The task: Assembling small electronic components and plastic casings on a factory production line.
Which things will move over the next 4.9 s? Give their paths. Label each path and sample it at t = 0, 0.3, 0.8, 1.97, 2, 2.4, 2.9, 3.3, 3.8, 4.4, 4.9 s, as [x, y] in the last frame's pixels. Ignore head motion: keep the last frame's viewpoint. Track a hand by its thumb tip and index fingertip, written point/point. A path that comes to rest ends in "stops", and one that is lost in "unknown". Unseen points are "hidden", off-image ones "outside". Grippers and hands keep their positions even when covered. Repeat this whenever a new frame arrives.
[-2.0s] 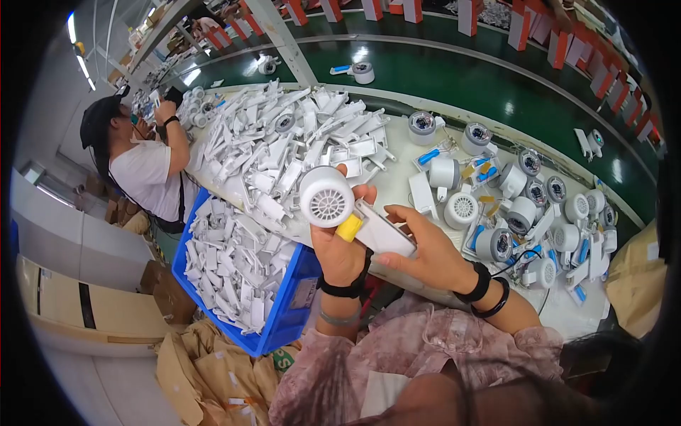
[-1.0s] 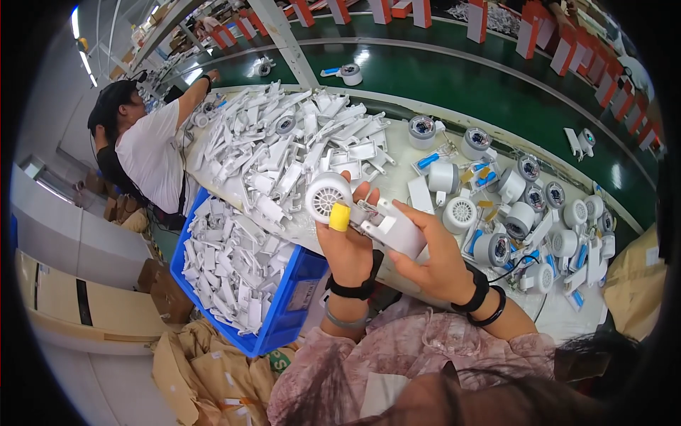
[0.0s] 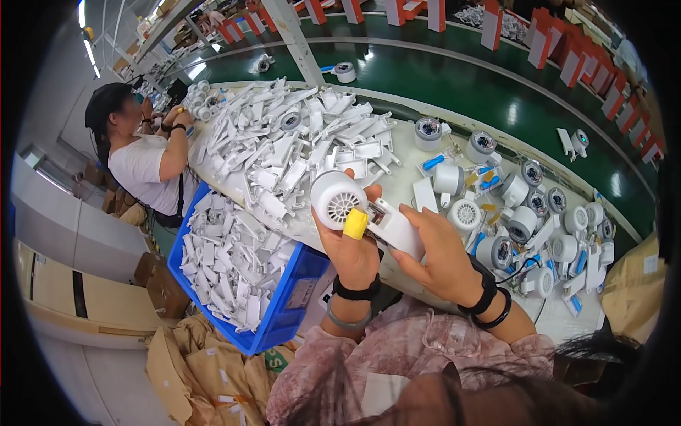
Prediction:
white handheld fan with grey rim: [354, 211] [358, 211] [358, 214] [373, 194] [372, 193] [373, 195] [380, 195] [396, 191] [592, 169] [579, 117] [579, 123]
white plastic handle cover: [398, 230] [394, 233] [401, 234] [402, 228] [402, 226] [406, 227] [408, 226] [414, 222] [543, 216] [568, 161] [577, 131]
white handheld fan with grey rim: [575, 142] [575, 142] [575, 142] [575, 142] [575, 142] [575, 142] [575, 142] [575, 142] [575, 142] [575, 142] [546, 96]
left hand: [359, 213]/[329, 181] [363, 210]/[330, 180] [361, 217]/[330, 183] [390, 205]/[348, 166] [389, 202]/[350, 163] [391, 199]/[359, 159] [390, 198]/[362, 164] [395, 192]/[376, 164] [480, 195]/[463, 145] [476, 178]/[482, 168] [453, 182]/[466, 178]
right hand: [399, 256]/[406, 210] [392, 259]/[401, 215] [398, 262]/[404, 218] [407, 233]/[401, 221] [412, 226]/[399, 226] [418, 231]/[397, 236] [416, 230]/[400, 239] [411, 251]/[407, 242] [555, 236]/[526, 237] [573, 129]/[563, 142] [510, 130]/[510, 129]

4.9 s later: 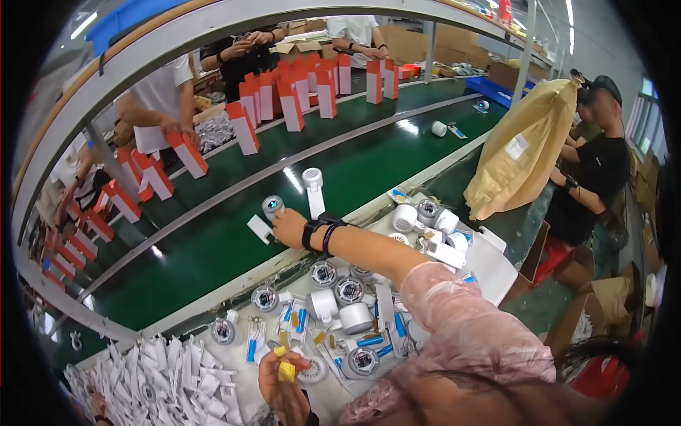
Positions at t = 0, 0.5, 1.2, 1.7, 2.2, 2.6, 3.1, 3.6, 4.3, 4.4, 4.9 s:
white handheld fan with grey rim: [269, 214] [279, 223] [336, 315] [367, 355] [353, 334] [364, 337] [351, 345] [353, 342] stops
left hand: [273, 372]/[278, 352] [288, 370]/[285, 354] [277, 355]/[243, 337] [323, 353]/[306, 334] [317, 338]/[326, 322] [344, 335]/[334, 314] [352, 349]/[337, 321] [361, 356]/[352, 326] stops
right hand: [281, 236]/[281, 233] [272, 225]/[278, 218] [281, 301]/[296, 296] [356, 381]/[357, 360] [383, 333]/[383, 324] [378, 330]/[377, 316] [379, 335]/[369, 328] [377, 341]/[372, 336] stops

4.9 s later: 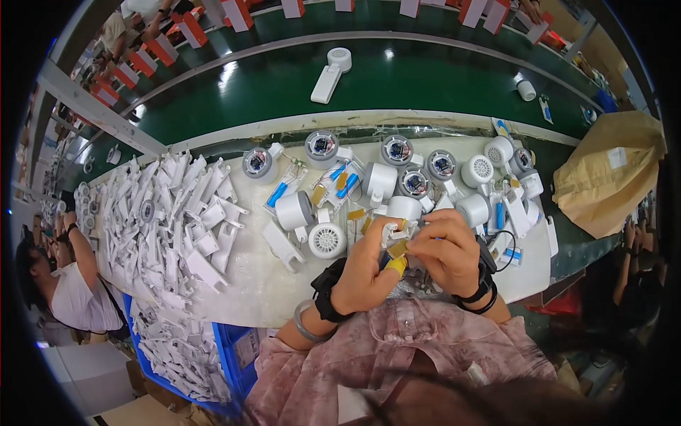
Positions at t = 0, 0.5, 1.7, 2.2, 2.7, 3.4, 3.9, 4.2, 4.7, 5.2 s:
left hand: [393, 262]/[400, 225] [398, 264]/[401, 227] [406, 257]/[403, 226] [402, 249]/[403, 225] [347, 233]/[388, 219] [356, 237]/[356, 226] [347, 231]/[359, 219] [346, 236]/[356, 231] [353, 239]/[359, 228] [353, 240]/[360, 228]
right hand: [412, 252]/[414, 246] [414, 251]/[417, 244] [415, 249]/[417, 242] [415, 249]/[417, 244] [416, 273]/[422, 194] [415, 255]/[421, 198] [417, 247]/[421, 188] [411, 250]/[418, 196] stops

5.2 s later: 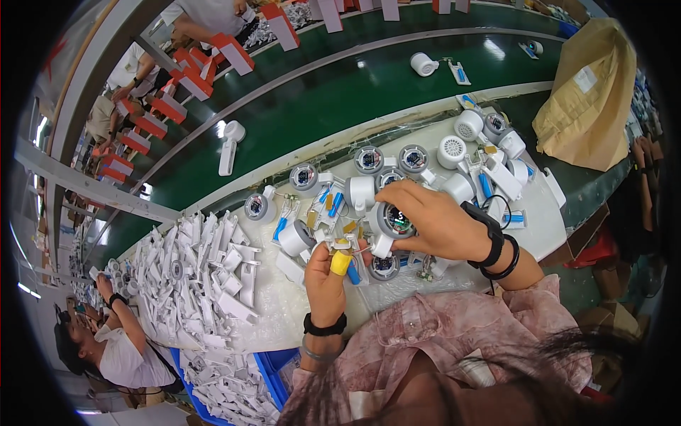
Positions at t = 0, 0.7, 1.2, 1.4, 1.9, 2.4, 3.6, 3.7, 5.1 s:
white handheld fan with grey rim: [378, 232] [377, 233] [382, 233] [381, 217] [366, 222] [357, 224] [288, 258] [288, 257] [238, 350]
left hand: [342, 250]/[349, 238] [340, 248]/[347, 238] [349, 245]/[349, 226] [363, 253]/[357, 226] [369, 261]/[362, 229] [366, 256]/[354, 219] [281, 247]/[264, 232] [282, 248]/[263, 233] [217, 355]/[214, 342]
right hand: [400, 244]/[381, 199] [400, 247]/[383, 198] [417, 268]/[382, 200] [401, 229]/[385, 174] [363, 230]/[354, 197] [329, 221]/[355, 204] [329, 293]/[310, 244] [329, 294]/[310, 245] [245, 306]/[244, 305]

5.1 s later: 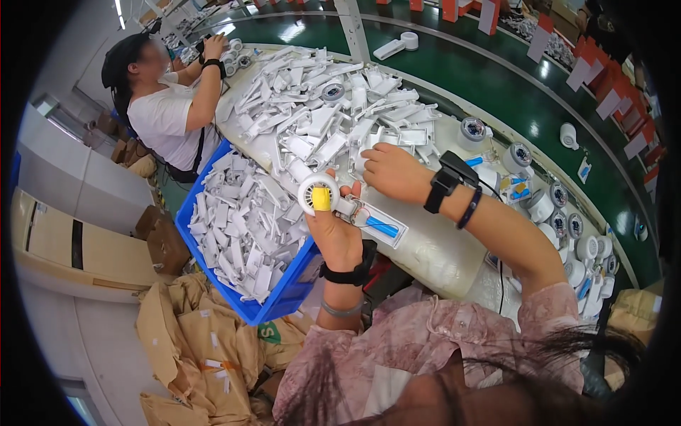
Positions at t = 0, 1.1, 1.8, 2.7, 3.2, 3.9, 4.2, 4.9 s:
white handheld fan with grey rim: [343, 207] [383, 180] [395, 177] [403, 175] [406, 174] [412, 176] [415, 176] [418, 179]
white plastic handle cover: hidden [413, 192] [425, 189] [440, 203] [428, 233] [458, 179] [444, 184] [437, 196]
left hand: [317, 190]/[321, 177] [375, 165]/[359, 157] [384, 162]/[371, 151] [393, 159]/[375, 149] [399, 160]/[382, 149] [402, 160]/[386, 148] [411, 161]/[395, 144] [422, 167]/[395, 150]
right hand: [376, 180]/[376, 178] [413, 209]/[416, 192] [420, 204]/[424, 188] [438, 212]/[436, 191] [441, 225]/[434, 215] [451, 192]/[460, 183] [434, 202]/[450, 188] [427, 217]/[447, 190]

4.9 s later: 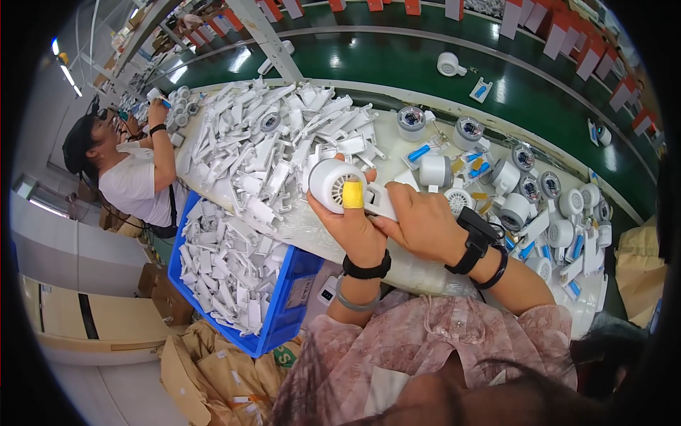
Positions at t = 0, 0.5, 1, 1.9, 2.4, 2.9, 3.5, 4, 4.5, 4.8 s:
white handheld fan with grey rim: [352, 192] [359, 187] [371, 176] [368, 172] [407, 38] [381, 48] [396, 35] stops
white plastic handle cover: [382, 201] [384, 201] [401, 204] [393, 195] [381, 93] [368, 86] hidden hidden hidden hidden
white fan with blue battery: [460, 73] [460, 73] [460, 73] [460, 73] [460, 73] [460, 73] [454, 27] [525, 85] [526, 198] [518, 214]
left hand: [352, 180]/[325, 170] [360, 180]/[332, 164] [381, 182]/[343, 151] [354, 164]/[336, 137] [376, 64]/[364, 40] [363, 63]/[345, 50] [420, 51]/[428, 57] [500, 49]/[513, 102] [507, 172]/[508, 156] [496, 196]/[506, 160]
right hand: [376, 224]/[392, 192] [381, 220]/[390, 178] [400, 202]/[398, 191] [422, 201]/[412, 205] [548, 239]/[533, 226] [576, 199]/[568, 191] [557, 193]/[551, 189] [532, 148]/[532, 123] [536, 187]/[521, 193] [530, 199]/[515, 214]

